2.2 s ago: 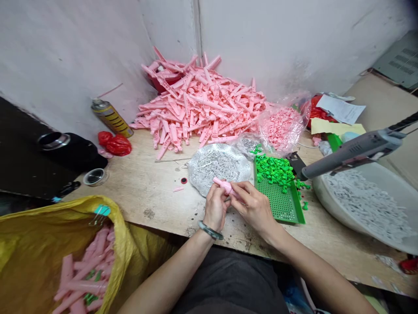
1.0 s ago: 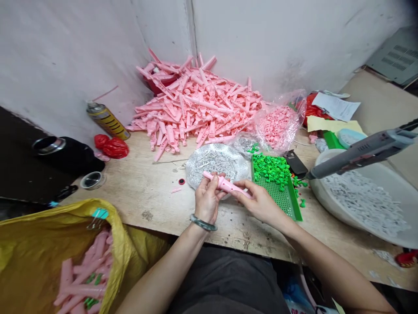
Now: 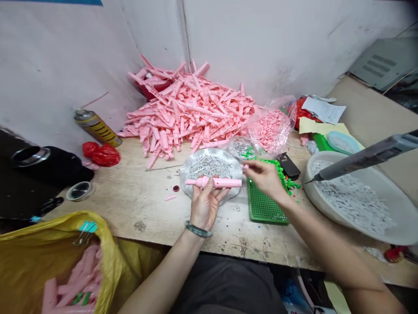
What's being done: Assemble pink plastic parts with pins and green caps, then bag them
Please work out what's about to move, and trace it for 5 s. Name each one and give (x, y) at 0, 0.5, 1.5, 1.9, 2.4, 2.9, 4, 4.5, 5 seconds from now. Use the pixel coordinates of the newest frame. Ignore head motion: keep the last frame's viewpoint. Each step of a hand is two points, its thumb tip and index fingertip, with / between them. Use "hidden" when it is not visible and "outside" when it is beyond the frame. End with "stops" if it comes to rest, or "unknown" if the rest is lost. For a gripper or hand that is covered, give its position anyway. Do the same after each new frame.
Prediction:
grey electric screwdriver: (367, 158) (367, 158) (367, 158) (367, 158) (367, 158) (347, 196) hidden outside (362, 171)
pink plastic tube body: (214, 182) (219, 187) (235, 202) (234, 202) (235, 207) (258, 226) (264, 227) (260, 227) hidden
small green plastic cap: hidden hidden (243, 201) (242, 199) (243, 209) (269, 226) hidden hidden hidden
left hand: (214, 180)/(207, 179) (221, 185)/(210, 183) (234, 187)/(238, 189) (230, 190)/(234, 191) (236, 193)/(239, 196) (259, 205)/(265, 212) (263, 205)/(270, 218) (268, 209)/(271, 224) (103, 239)/(106, 224)
right hand: (247, 166)/(245, 161) (246, 195)/(245, 184) (244, 207)/(239, 196) (243, 204)/(242, 200) (267, 209)/(268, 200) (295, 192)/(296, 196) (328, 233)/(327, 235) (287, 237)/(290, 237) (313, 177)/(338, 166)

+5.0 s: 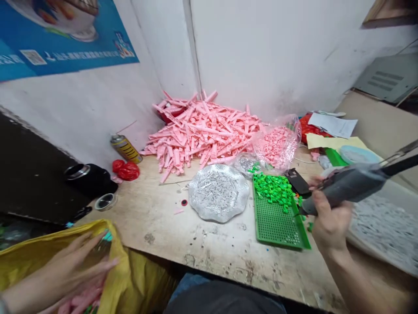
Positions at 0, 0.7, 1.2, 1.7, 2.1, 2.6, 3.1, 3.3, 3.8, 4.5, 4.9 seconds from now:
pink plastic tube body: hidden hidden hidden (230, 155) (230, 216) (231, 223) (229, 222) (234, 226) (226, 217) (230, 226) (224, 219)
left hand: (120, 244)/(124, 231) (195, 127)/(197, 125) (217, 142)/(208, 136) (221, 154)/(224, 152) (223, 207)/(222, 200) (238, 217)/(240, 220) (232, 215)/(235, 218) (223, 210)/(229, 216) (232, 211)/(234, 213) (226, 215)/(229, 216) (226, 212)/(230, 214)
right hand: (313, 193)/(338, 182) (245, 163)/(245, 163) (242, 163)/(243, 164) (244, 174)/(242, 174) (241, 218)/(238, 218) (244, 227)/(239, 230) (237, 223)/(235, 224) (240, 201)/(238, 200) (237, 225)/(231, 224) (240, 205)/(238, 206) (235, 220)/(231, 216)

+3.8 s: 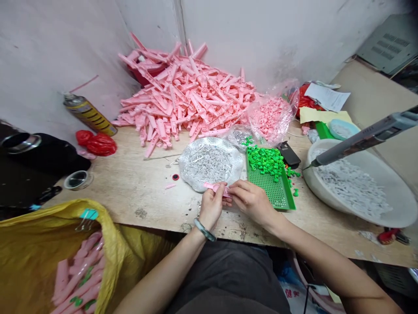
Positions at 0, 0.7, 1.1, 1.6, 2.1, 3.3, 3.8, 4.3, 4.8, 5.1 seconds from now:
pink plastic tube body: (221, 189) (225, 197) (219, 191) (216, 191) (223, 207) (229, 200) (217, 181) (223, 183) (219, 182) (224, 180)
left hand: (227, 183)/(228, 185) (222, 187)/(223, 188) (221, 185)/(224, 186) (219, 186)/(219, 186) (221, 196)/(222, 186) (223, 189)/(221, 187) (218, 181)/(216, 176) (222, 183)/(222, 177) (223, 177)/(219, 175) (222, 173)/(218, 169)
right hand: (232, 195)/(226, 195) (234, 178)/(231, 179) (231, 191)/(227, 188) (229, 211)/(217, 200) (227, 174)/(226, 175) (210, 133)/(212, 131) (224, 187)/(220, 176) (231, 191)/(226, 180) (229, 193)/(224, 181) (234, 185)/(232, 186)

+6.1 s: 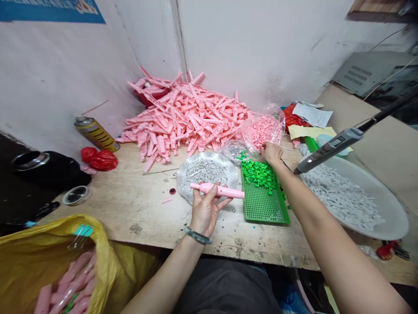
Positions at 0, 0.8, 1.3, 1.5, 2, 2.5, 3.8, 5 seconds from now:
grey electric screwdriver: (329, 151) (329, 151) (329, 151) (329, 151) (329, 151) (329, 151) (317, 177) (318, 197)
pink plastic tube body: (217, 190) (215, 186) (215, 191) (217, 190) (224, 202) (226, 196) (246, 223) (247, 224)
left hand: (218, 187)/(206, 185) (215, 182)/(202, 180) (222, 192)/(203, 185) (222, 191)/(207, 181) (222, 187)/(228, 190) (227, 194)/(231, 194) (247, 204)/(258, 212) (251, 208)/(255, 213)
right hand: (261, 149)/(264, 147) (244, 190)/(244, 185) (239, 200)/(238, 189) (244, 193)/(240, 187) (244, 202)/(238, 197) (237, 207)/(236, 204) (293, 195)/(289, 183) (282, 196)/(286, 200)

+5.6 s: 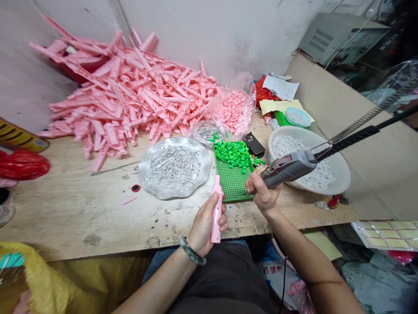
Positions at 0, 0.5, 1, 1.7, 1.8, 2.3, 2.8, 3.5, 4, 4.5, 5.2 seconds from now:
grey electric screwdriver: (287, 169) (321, 196) (305, 211) hidden hidden (274, 110) (257, 130) stops
pink plastic tube body: (216, 209) (219, 208) (218, 209) (199, 224) (163, 206) hidden hidden hidden hidden hidden hidden
pink plastic tube body: hidden hidden hidden hidden hidden hidden hidden (196, 191) (189, 191) (182, 190) (187, 195)
left hand: (220, 193)/(224, 197) (215, 191)/(224, 201) (214, 192)/(226, 201) (208, 197)/(213, 214) (167, 208)/(171, 209) (112, 184)/(113, 171) (153, 110)/(158, 105) (183, 180)/(192, 181) (190, 183)/(197, 184) (186, 183)/(193, 183) (175, 184)/(184, 185)
right hand: (252, 174)/(257, 180) (242, 199)/(250, 198) (233, 210)/(242, 208) (223, 212)/(227, 209) (245, 189)/(241, 192) (223, 151)/(234, 136) (203, 136)/(202, 134) (194, 165)/(193, 167) (200, 191)/(197, 193) (193, 195)/(188, 195) (193, 163)/(193, 165)

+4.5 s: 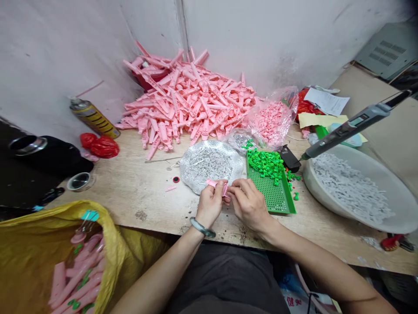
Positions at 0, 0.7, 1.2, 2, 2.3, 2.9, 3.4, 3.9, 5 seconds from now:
pink plastic tube body: (221, 188) (224, 194) (226, 196) (220, 190) (218, 190) (225, 203) (220, 201) (218, 194) (220, 197)
left hand: (226, 182)/(229, 183) (217, 181)/(221, 184) (221, 185)/(225, 185) (223, 182)/(226, 184) (222, 183)/(226, 186) (217, 184)/(219, 185) (223, 191)/(222, 181) (220, 186)/(218, 176) (217, 184)/(215, 182)
right hand: (231, 194)/(226, 193) (229, 165)/(228, 167) (228, 190)/(226, 183) (231, 191)/(228, 190) (230, 198)/(223, 195) (225, 148)/(221, 147) (221, 176)/(216, 179) (222, 180)/(214, 178) (208, 137)/(207, 135)

